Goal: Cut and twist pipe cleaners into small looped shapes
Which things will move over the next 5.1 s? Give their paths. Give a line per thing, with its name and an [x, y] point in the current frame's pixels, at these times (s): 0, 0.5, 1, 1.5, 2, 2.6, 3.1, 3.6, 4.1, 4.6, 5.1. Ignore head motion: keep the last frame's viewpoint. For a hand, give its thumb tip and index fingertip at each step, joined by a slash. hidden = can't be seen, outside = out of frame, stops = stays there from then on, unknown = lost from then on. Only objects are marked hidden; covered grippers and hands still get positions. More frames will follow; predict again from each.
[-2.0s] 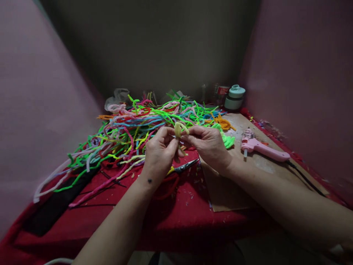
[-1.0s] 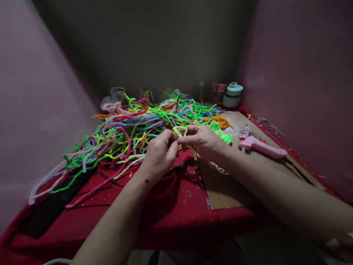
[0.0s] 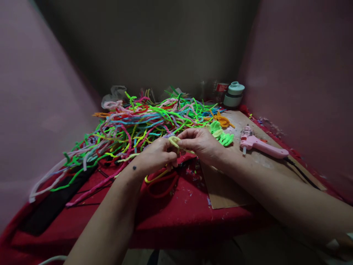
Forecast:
looped pale yellow pipe cleaner: [175, 141] [175, 137] [178, 136] [181, 141] [176, 145] [177, 145] [177, 145] [179, 143] [181, 138] [184, 137] [179, 141]
left hand: [174, 160]/[180, 159] [182, 137]/[178, 138] [179, 134]/[177, 142] [181, 138]/[180, 145] [178, 138]/[177, 143] [181, 141]/[178, 146] [178, 138]/[176, 139] [179, 136]/[176, 143] [182, 142]/[179, 147] [185, 148]/[180, 155] [177, 153]/[171, 154]
right hand: [177, 144]/[178, 142] [178, 138]/[180, 140] [181, 139]/[183, 145] [183, 143]/[183, 148] [176, 147]/[178, 151] [175, 150]/[180, 155] [174, 150]/[181, 154] [175, 147]/[184, 153] [177, 140]/[186, 148] [180, 141]/[189, 147] [174, 144]/[180, 152]

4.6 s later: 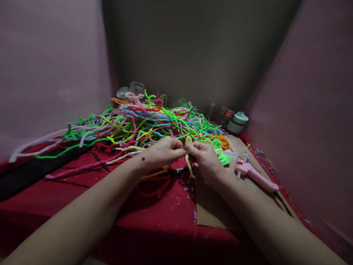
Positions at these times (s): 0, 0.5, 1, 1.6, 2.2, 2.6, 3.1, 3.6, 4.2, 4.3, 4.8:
looped pale yellow pipe cleaner: [188, 144] [183, 146] [182, 149] [181, 150] [187, 143] [190, 141] [192, 141] [201, 137] [196, 136] [191, 138] [190, 139]
left hand: [186, 154]/[180, 160] [178, 156]/[173, 155] [184, 142]/[182, 145] [185, 143]/[180, 151] [188, 147]/[179, 151] [185, 146]/[180, 148] [195, 156]/[194, 155] [203, 160]/[194, 165] [187, 134]/[186, 143] [190, 141]/[186, 144] [186, 146]/[186, 145]
right hand: [184, 146]/[190, 155] [178, 147]/[181, 157] [178, 152]/[183, 160] [179, 154]/[185, 162] [185, 146]/[188, 154] [188, 144]/[190, 151] [189, 143]/[190, 148] [197, 136]/[201, 143] [192, 138]/[192, 144] [190, 141]/[190, 146] [188, 144]/[187, 146]

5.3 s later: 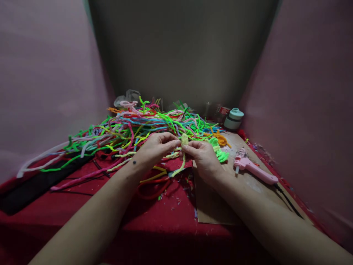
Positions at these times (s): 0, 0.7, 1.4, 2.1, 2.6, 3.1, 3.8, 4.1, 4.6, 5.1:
looped pale yellow pipe cleaner: [184, 142] [178, 151] [177, 153] [183, 143] [182, 143] [183, 144] stops
left hand: [182, 144]/[181, 146] [180, 143]/[178, 145] [182, 145]/[177, 152] [183, 147]/[176, 152] [184, 150]/[180, 154] [181, 151]/[178, 155] [183, 148]/[182, 154] [183, 150]/[181, 149] [181, 149]/[182, 149] [182, 146]/[181, 152]
right hand: [181, 147]/[183, 154] [176, 157]/[180, 160] [176, 157]/[176, 161] [181, 146]/[182, 148] [184, 144]/[186, 147] [184, 144]/[182, 149] [183, 143]/[182, 148] [183, 145]/[184, 147] [184, 148]/[185, 152] [183, 147]/[181, 147]

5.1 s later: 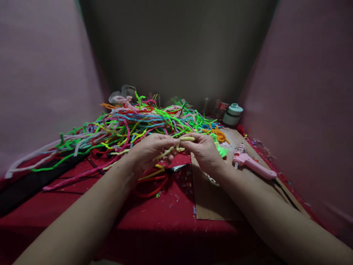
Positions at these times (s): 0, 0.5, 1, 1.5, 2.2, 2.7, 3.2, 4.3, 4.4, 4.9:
looped pale yellow pipe cleaner: [184, 140] [188, 141] [184, 139] [184, 142] [187, 142] [179, 128] [174, 126] [209, 143] stops
long pale yellow pipe cleaner: [121, 160] [121, 160] [121, 160] [121, 160] [121, 160] [121, 160] [121, 160] [121, 160] [121, 160] [158, 150]
left hand: [181, 142]/[180, 149] [180, 147]/[179, 152] [169, 126]/[175, 140] [178, 146]/[176, 153] [183, 148]/[177, 155] [178, 136]/[176, 140] [178, 134]/[176, 138] [181, 131]/[176, 137] [174, 136]/[171, 140] [156, 153]/[152, 158]
right hand: [182, 144]/[180, 143] [184, 146]/[189, 150] [183, 142]/[185, 144] [181, 146]/[180, 148] [183, 147]/[182, 149] [176, 145]/[176, 152] [175, 147]/[172, 154] [155, 195]/[154, 198] [156, 195]/[155, 200] [157, 195]/[157, 202]

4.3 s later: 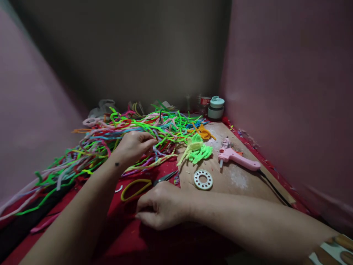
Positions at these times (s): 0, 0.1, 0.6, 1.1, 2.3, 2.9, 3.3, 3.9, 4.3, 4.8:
long pale yellow pipe cleaner: [154, 163] [154, 163] [141, 169] [130, 155] [136, 160] [136, 156] [132, 148] [133, 146] [144, 188] [151, 217]
left hand: [159, 143]/[157, 149] [153, 150]/[152, 153] [140, 169]/[138, 174] [131, 156]/[133, 157] [131, 160]/[137, 161] [133, 159]/[139, 152] [119, 148]/[126, 148] [123, 145]/[127, 141] [127, 152]/[132, 152] [130, 167]/[139, 168]
right hand: [139, 218]/[141, 220] [141, 218]/[141, 221] [141, 218]/[143, 224] [140, 191]/[138, 195] [154, 153]/[152, 157] [156, 148]/[156, 148] [162, 145]/[164, 146] [143, 162]/[132, 157] [123, 165]/[126, 158] [144, 163]/[149, 151]

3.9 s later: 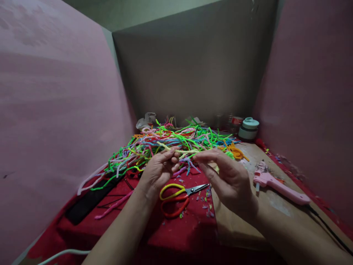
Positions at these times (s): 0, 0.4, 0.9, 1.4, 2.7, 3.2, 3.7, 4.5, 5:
long pale yellow pipe cleaner: [190, 152] [199, 187] [202, 213] [197, 208] [178, 192] [181, 171] [208, 162] stops
scissors with red and yellow handles: [185, 194] [185, 194] [185, 194] hidden [165, 167] [164, 162] [189, 172] stops
left hand: [175, 150]/[177, 148] [183, 157]/[184, 157] [181, 169]/[184, 171] unknown
right hand: [200, 166]/[193, 161] [182, 166]/[182, 161] [195, 167]/[196, 159] [200, 172]/[196, 168] [209, 161]/[203, 164] [208, 160]/[208, 164] [213, 159]/[208, 165] [211, 161]/[207, 169] [209, 161]/[205, 170]

